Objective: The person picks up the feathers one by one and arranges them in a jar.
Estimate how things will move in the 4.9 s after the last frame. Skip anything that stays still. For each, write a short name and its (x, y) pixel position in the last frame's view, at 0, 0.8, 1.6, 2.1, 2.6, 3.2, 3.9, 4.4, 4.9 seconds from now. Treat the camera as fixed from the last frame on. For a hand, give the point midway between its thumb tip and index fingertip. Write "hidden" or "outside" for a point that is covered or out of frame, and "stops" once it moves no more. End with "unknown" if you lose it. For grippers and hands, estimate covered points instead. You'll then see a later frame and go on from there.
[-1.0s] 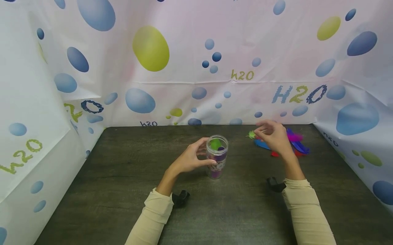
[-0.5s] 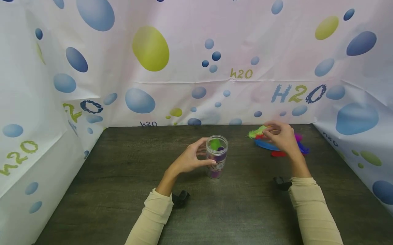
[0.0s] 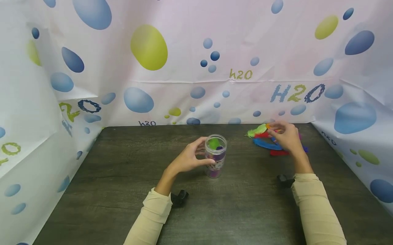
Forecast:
right hand: (270, 128) (276, 127) (289, 125) (295, 126) (298, 131) (296, 135) (296, 136) (293, 129) (292, 121)

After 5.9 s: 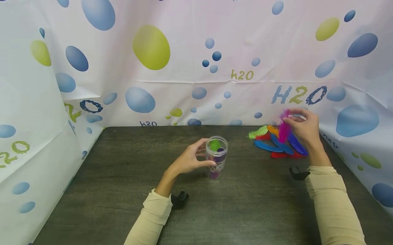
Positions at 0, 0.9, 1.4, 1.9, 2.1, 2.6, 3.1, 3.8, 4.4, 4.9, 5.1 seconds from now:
magenta feather: (284, 128) (274, 126) (266, 125) (260, 124) (257, 124) (247, 126) (246, 123) (231, 127) (220, 133) (220, 139) (220, 140)
right hand: (286, 114) (277, 111) (268, 109) (261, 108) (258, 108) (249, 108) (244, 106) (237, 107) (226, 116) (224, 123) (223, 124)

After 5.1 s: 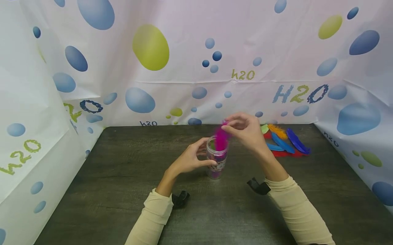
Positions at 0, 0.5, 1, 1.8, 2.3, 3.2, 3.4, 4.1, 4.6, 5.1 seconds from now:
magenta feather: (221, 140) (221, 140) (219, 142) (219, 144) (217, 150) (214, 158) stops
right hand: (224, 124) (223, 124) (222, 128) (216, 126) (218, 129) (246, 124) (252, 124) (265, 126) (271, 129) (276, 129)

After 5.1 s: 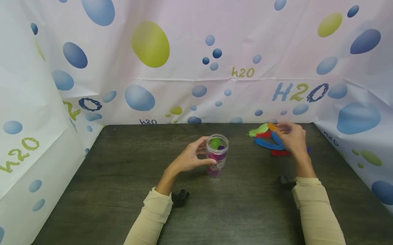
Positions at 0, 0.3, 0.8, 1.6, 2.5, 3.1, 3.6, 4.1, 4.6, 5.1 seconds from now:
light blue feather: (278, 139) (278, 139) (278, 139) (278, 139) (280, 138) (276, 136) (275, 140) (273, 139) (273, 139) (269, 135)
right hand: (276, 128) (281, 129) (285, 134) (290, 141) (290, 144) (289, 135) (288, 129) (285, 123) (282, 120) (279, 116)

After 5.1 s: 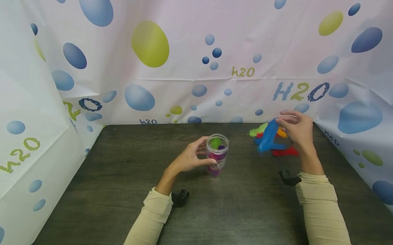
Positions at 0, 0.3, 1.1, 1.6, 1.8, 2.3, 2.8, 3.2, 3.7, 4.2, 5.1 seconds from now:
light blue feather: (268, 136) (267, 134) (261, 132) (253, 131) (251, 131) (244, 132) (238, 130) (232, 126) (227, 124) (220, 135) (217, 152)
right hand: (279, 116) (277, 113) (270, 108) (263, 108) (261, 107) (255, 106) (250, 103) (244, 100) (239, 99) (227, 111) (225, 116)

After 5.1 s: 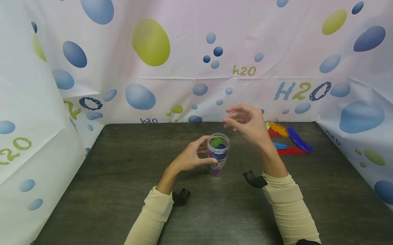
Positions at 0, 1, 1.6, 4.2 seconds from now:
right hand: (226, 116) (238, 124) (251, 125) unknown

